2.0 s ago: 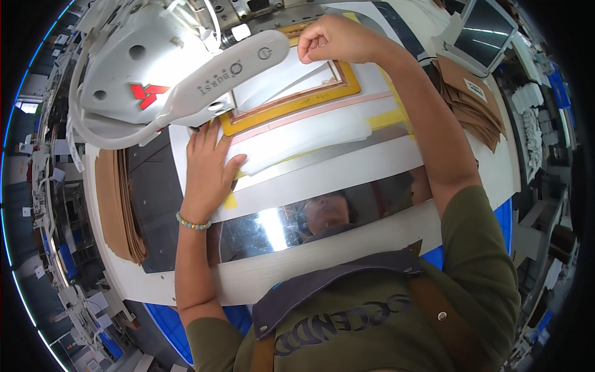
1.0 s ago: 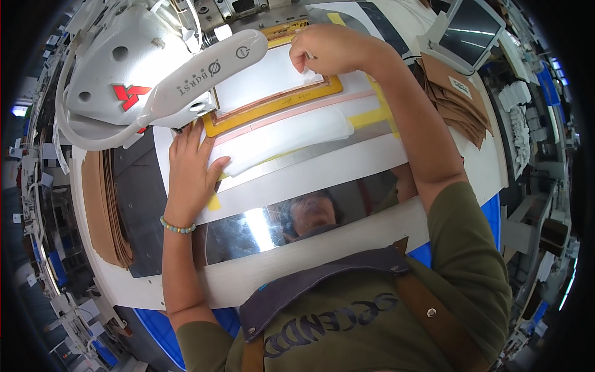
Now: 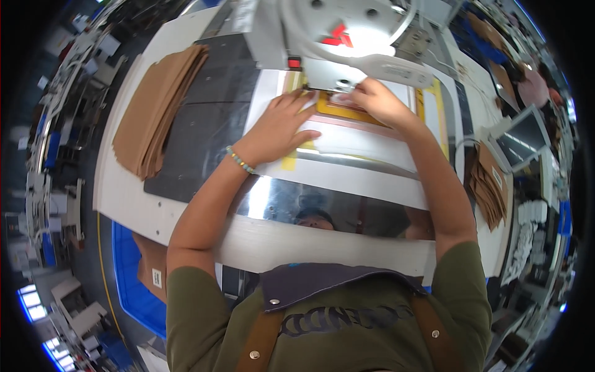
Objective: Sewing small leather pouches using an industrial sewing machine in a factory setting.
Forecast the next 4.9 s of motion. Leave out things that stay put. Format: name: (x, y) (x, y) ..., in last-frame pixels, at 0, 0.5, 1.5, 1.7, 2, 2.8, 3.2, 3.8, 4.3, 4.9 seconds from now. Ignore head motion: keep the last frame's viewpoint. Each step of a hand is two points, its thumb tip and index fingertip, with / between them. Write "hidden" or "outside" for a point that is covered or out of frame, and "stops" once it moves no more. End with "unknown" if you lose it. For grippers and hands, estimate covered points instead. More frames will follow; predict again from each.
thin white backing sheet: (390, 91) (377, 96) (377, 96) (377, 96) (377, 96) (377, 96) hidden hidden hidden hidden
large brown fabric panel: (151, 107) (144, 110) (233, 106) (236, 102) (230, 104) (241, 103) (343, 102) (377, 96) (373, 93) (369, 96)
left hand: (317, 134)/(316, 107) (163, 93)/(165, 93) (236, 142)/(246, 124) (215, 149)/(220, 131) (178, 161)/(181, 148) (168, 157)/(170, 150) (242, 120)/(251, 108) (288, 129)/(300, 108) (284, 129)/(293, 102) (286, 133)/(291, 107)
right hand: (349, 95)/(340, 93) (420, 110)/(413, 105) (359, 146)/(352, 138) (324, 142)/(314, 130) (307, 126)/(306, 123) (313, 135)/(313, 134) (405, 153)/(406, 156) (428, 160)/(437, 141) (428, 161)/(435, 141) unknown

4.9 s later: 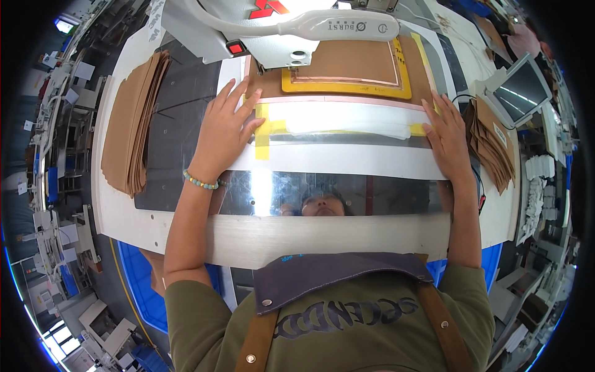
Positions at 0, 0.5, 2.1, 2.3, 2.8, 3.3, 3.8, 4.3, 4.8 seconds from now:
large brown fabric panel: (342, 63) (438, 85) stops
brown pocket piece with white label: (495, 132) (495, 132) (393, 46) (347, 61) (332, 61) (336, 62) (331, 62) (336, 56) (339, 62)
left hand: (259, 119)/(259, 91) (251, 117)/(257, 92) (241, 110)/(248, 83) (255, 96)/(262, 73) (279, 70)/(288, 55) (280, 61)/(294, 48) (265, 66)/(275, 50) (280, 51)/(290, 44) (285, 60)/(295, 48)

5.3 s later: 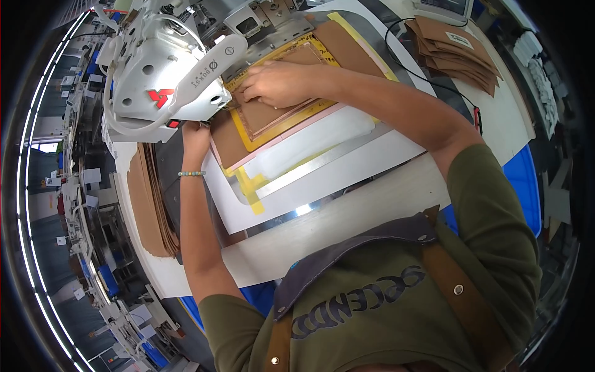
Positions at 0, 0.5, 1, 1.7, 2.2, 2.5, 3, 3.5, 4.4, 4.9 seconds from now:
brown pocket piece with white label: (281, 88) (287, 107) (290, 102) (294, 101) (292, 101) (288, 103) (273, 110) (252, 124) (228, 145) (225, 144)
left hand: (208, 117)/(207, 109) (212, 159)/(216, 148) (254, 151)/(263, 128) (270, 139)/(276, 114) (272, 136)/(271, 112) (271, 135)/(268, 111) (270, 131)/(264, 110) (272, 131)/(268, 110) (246, 141)/(243, 122) (246, 175)/(246, 152)
right hand: (261, 100)/(249, 102) (270, 112)/(257, 111) (344, 60)/(331, 49) (340, 81)/(318, 69) (341, 79)/(318, 68) (336, 79)/(316, 69) (319, 85)/(301, 79) (299, 99)/(279, 93) (355, 91)/(339, 83) (283, 139)/(258, 142)

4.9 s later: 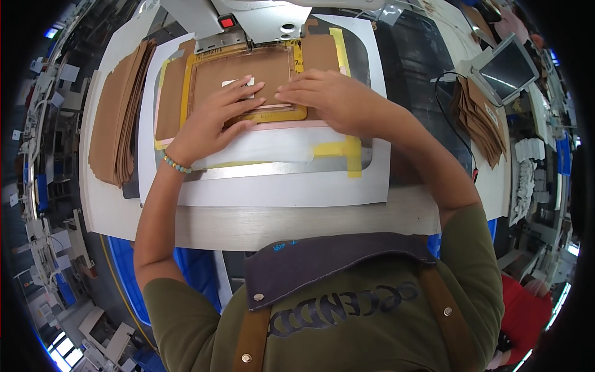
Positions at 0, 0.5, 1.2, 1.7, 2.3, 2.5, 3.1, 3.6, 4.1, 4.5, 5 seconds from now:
large brown fabric panel: (249, 79) (249, 79) (249, 79) (249, 79) (249, 79) (249, 79) (249, 79) (329, 34) (301, 46) (191, 115) (172, 137)
brown pocket piece with white label: (244, 82) (244, 79) (242, 74) (242, 60) (249, 53) (243, 53) (243, 53) (310, 40) (295, 47) (188, 120) (177, 135)
left hand: (249, 124)/(262, 101) (260, 128)/(276, 101) (260, 119)/(277, 91) (260, 91)/(276, 67) (246, 76)/(252, 57) (184, 69)/(185, 53) (169, 83)/(168, 66) (229, 60)/(224, 56) (210, 86)/(211, 59) (148, 185)/(137, 156) (118, 185)/(109, 171)
right hand: (311, 107)/(285, 97) (303, 122)/(284, 108) (338, 65)/(321, 52) (340, 60)/(328, 50) (336, 65)/(324, 59) (332, 69)/(322, 63) (383, 79)/(374, 65) (338, 112)/(321, 101) (342, 113)/(327, 101) (346, 108)/(330, 96) (351, 97)/(334, 84)

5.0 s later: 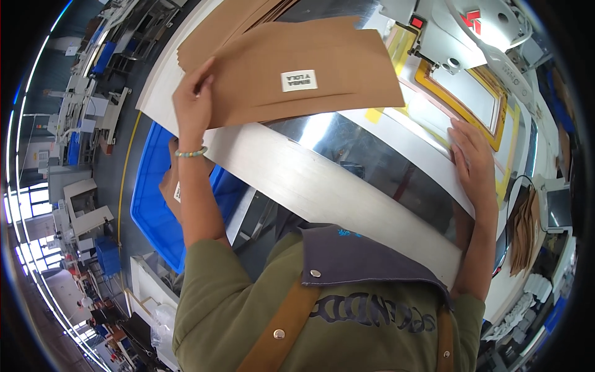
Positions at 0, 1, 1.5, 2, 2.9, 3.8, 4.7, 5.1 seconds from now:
large brown fabric panel: (299, 73) (190, 166) stops
brown pocket piece with white label: (298, 74) (208, 153) (182, 183) stops
thin white backing sheet: hidden hidden (436, 127) (434, 126) (452, 128) (454, 87) stops
left hand: (208, 80)/(209, 62) (214, 80)/(221, 64) (428, 129)/(432, 112) (420, 111)/(420, 108) (431, 118)/(431, 111) (412, 111)/(413, 83) (411, 109)/(412, 78) (408, 112)/(415, 76)
right hand: (459, 148)/(454, 129) (457, 145)/(451, 124) (450, 147)/(454, 131) (452, 134)/(455, 121) (464, 114)/(461, 107) (461, 99)/(458, 97) (439, 85)/(435, 84) (463, 93)/(459, 90)

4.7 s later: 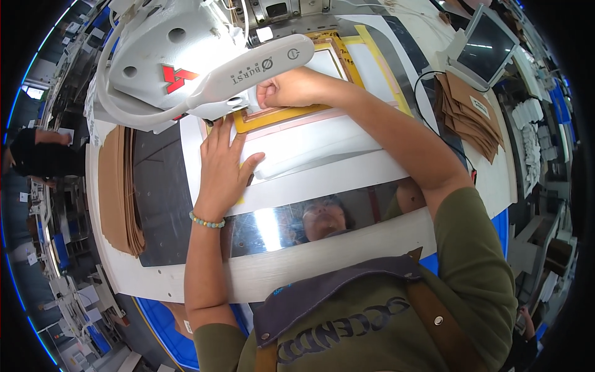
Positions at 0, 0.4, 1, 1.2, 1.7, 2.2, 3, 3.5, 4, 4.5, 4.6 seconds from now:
thin white backing sheet: (284, 86) (285, 86) (295, 80) (293, 80) (292, 77) (293, 79) stops
right hand: (268, 104)/(266, 105) (290, 87)/(287, 88) (347, 85)/(343, 87) (351, 81)/(344, 86) (342, 71)/(338, 77) (343, 57)/(338, 62) (352, 139)/(360, 100) (348, 138)/(358, 97) (347, 138)/(357, 98) (359, 81)/(350, 72) (350, 78)/(339, 75)

